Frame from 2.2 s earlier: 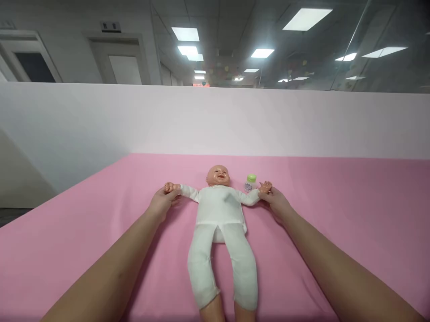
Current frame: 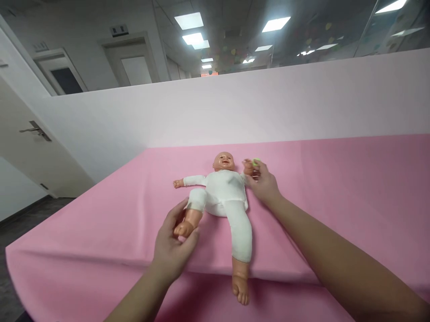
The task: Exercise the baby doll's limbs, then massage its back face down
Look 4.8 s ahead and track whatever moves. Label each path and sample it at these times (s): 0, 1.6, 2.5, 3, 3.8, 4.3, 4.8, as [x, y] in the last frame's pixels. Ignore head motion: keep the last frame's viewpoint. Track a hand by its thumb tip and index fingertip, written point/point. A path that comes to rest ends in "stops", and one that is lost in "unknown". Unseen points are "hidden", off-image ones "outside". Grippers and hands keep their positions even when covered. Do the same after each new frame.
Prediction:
left hand: [197, 228]/[187, 201] [198, 238]/[190, 213] [191, 254]/[187, 227] [187, 250]/[182, 226] [212, 207]/[208, 192] [186, 262]/[182, 238] [195, 228]/[192, 207]
right hand: [248, 175]/[254, 160] [246, 177]/[249, 172] unknown

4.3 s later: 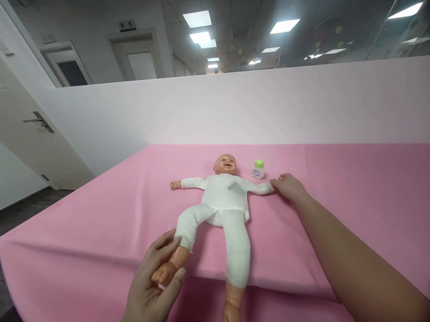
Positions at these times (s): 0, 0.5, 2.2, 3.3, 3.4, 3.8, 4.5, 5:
left hand: [181, 265]/[179, 239] [193, 229]/[191, 207] [187, 245]/[182, 219] [193, 255]/[190, 227] [185, 266]/[183, 237] [188, 255]/[186, 228] [216, 202]/[211, 188] [187, 250]/[185, 225]
right hand: [273, 181]/[280, 177] [250, 180]/[256, 174] [263, 177]/[275, 165] [269, 175]/[280, 167] unknown

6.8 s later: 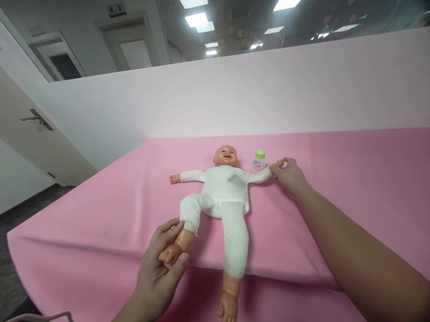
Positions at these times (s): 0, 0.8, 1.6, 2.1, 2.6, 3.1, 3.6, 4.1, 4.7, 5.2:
baby doll in white bodysuit: [226, 192] [226, 193] [225, 194] [226, 191] [230, 189] [217, 194] [221, 191] [212, 192] [217, 191] [215, 191]
left hand: [184, 249]/[182, 226] [205, 202]/[199, 187] [189, 239]/[186, 215] [192, 274]/[189, 247] [184, 233]/[184, 213] [189, 164]/[187, 160] [191, 182]/[186, 177] [193, 166]/[188, 152] [225, 176]/[231, 168] [204, 161]/[204, 160]
right hand: [273, 168]/[286, 160] [241, 181]/[237, 176] unknown

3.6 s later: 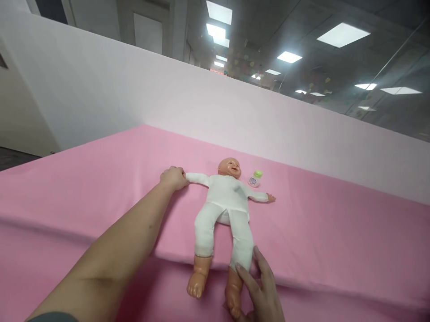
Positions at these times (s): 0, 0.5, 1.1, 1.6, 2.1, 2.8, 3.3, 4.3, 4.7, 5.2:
left hand: [190, 183]/[185, 177] [202, 170]/[200, 155] [229, 186]/[235, 180] [211, 168]/[209, 165] unknown
right hand: [233, 297]/[239, 267] [248, 279]/[257, 258] [236, 212]/[241, 196] [254, 231]/[265, 218] [246, 282]/[250, 268] [239, 217]/[241, 205] [241, 223]/[246, 210] [249, 261]/[258, 250] [242, 215]/[248, 205] [237, 214]/[243, 203]

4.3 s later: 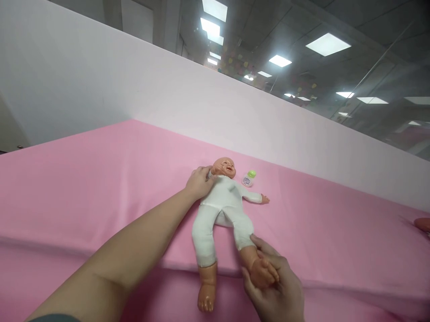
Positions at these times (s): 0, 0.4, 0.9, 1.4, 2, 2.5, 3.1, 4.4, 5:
left hand: [216, 176]/[213, 169] [222, 187]/[220, 171] [216, 176]/[213, 172] [198, 163]/[196, 170] [212, 173]/[209, 171] [219, 184]/[218, 176] [203, 166]/[200, 170] [218, 184]/[218, 174] [212, 174]/[209, 172]
right hand: [245, 264]/[254, 251] [238, 216]/[244, 206] [233, 215]/[239, 204] [248, 278]/[253, 258] [252, 255]/[255, 238] [236, 206]/[239, 197] [245, 235]/[250, 221] [233, 208]/[235, 199] [238, 228]/[241, 215]

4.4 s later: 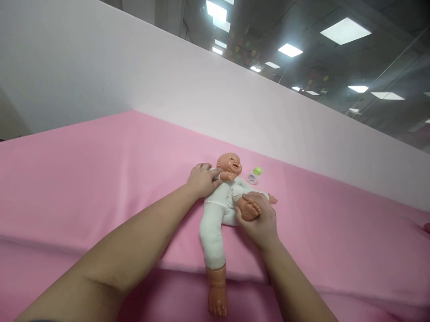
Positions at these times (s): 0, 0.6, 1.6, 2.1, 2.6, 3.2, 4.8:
left hand: [222, 181]/[222, 171] [216, 170]/[213, 167] [216, 171]/[213, 168] [220, 180]/[222, 168] [206, 161]/[202, 166] [202, 160]/[198, 166] [209, 165]/[205, 167]
right hand: [239, 208]/[242, 198] [244, 230]/[249, 217] [246, 246]/[251, 233] [238, 203]/[241, 194] [245, 233]/[248, 220] [245, 271]/[242, 267] [250, 250]/[256, 237]

